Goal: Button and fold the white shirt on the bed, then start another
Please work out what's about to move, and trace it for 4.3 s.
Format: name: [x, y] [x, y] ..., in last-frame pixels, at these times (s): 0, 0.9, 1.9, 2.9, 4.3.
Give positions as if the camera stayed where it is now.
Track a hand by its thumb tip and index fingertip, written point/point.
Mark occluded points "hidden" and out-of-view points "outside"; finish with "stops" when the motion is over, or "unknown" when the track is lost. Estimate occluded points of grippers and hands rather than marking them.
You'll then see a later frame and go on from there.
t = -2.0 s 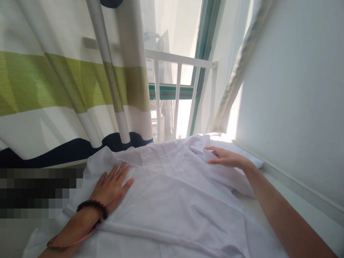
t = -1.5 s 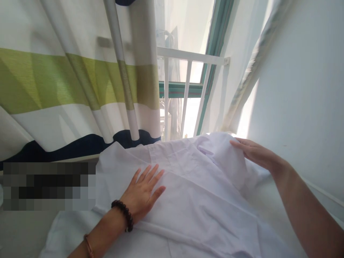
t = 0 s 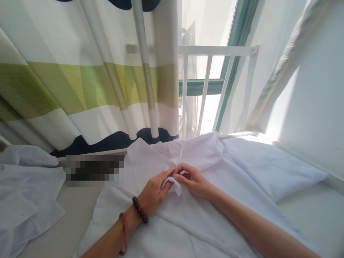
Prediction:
white shirt: [180, 199] [178, 204] [177, 204] [177, 207] [177, 207]
left hand: [172, 180]/[176, 170] [167, 170]/[170, 165] [157, 180]/[156, 180] [157, 166]/[153, 168] [163, 178]/[164, 179]
right hand: [174, 178]/[174, 177] [175, 185]/[177, 182] [174, 184]/[170, 186] [173, 206]/[168, 206] [175, 188]/[166, 184]

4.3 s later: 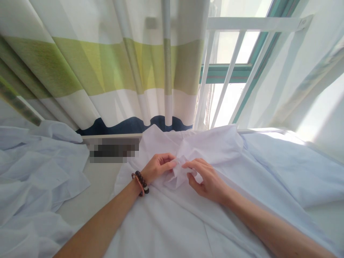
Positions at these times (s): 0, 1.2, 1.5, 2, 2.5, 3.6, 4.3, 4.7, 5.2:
left hand: [179, 164]/[178, 165] [182, 169]/[182, 169] [182, 173]/[182, 171] [183, 170]/[182, 169] [184, 169]/[181, 167] [182, 171]/[182, 169] [182, 171]/[181, 170] stops
right hand: [190, 175]/[181, 170] [189, 170]/[183, 171] stops

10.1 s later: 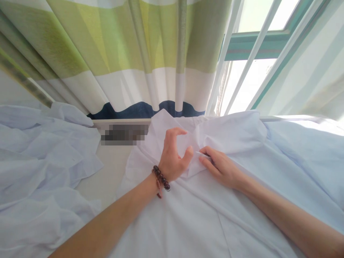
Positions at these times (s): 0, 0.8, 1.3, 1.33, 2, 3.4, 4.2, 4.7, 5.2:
left hand: [191, 148]/[189, 136] [209, 167]/[208, 142] [204, 158]/[206, 152] [204, 158]/[206, 152] [210, 161]/[201, 165] [210, 169]/[197, 173] [203, 173]/[195, 183] [200, 156]/[201, 157] [200, 157]/[201, 156]
right hand: [201, 158]/[200, 160] [203, 158]/[201, 161] [206, 156]/[202, 161] [206, 157]/[202, 161] [205, 160]/[203, 164] [205, 162]/[204, 166] [205, 163]/[205, 166] [204, 158]/[203, 160] [203, 157]/[201, 158]

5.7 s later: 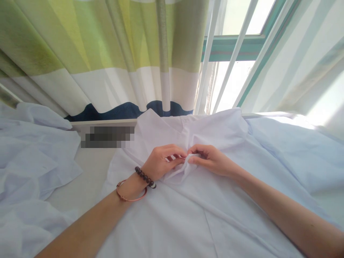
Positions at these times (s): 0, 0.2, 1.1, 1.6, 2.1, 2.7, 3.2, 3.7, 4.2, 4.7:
white shirt: [192, 186] [192, 187] [192, 187] [188, 186] [184, 183] [188, 183] stops

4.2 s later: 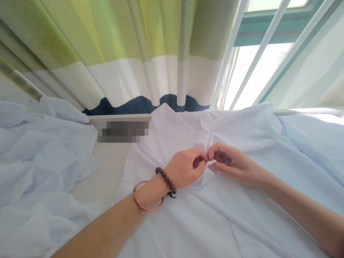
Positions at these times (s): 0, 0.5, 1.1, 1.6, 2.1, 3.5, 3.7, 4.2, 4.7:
left hand: [204, 163]/[208, 163] [204, 163]/[207, 164] [214, 168]/[210, 162] [211, 170]/[209, 163] [208, 159]/[209, 166] [206, 161]/[204, 163] stops

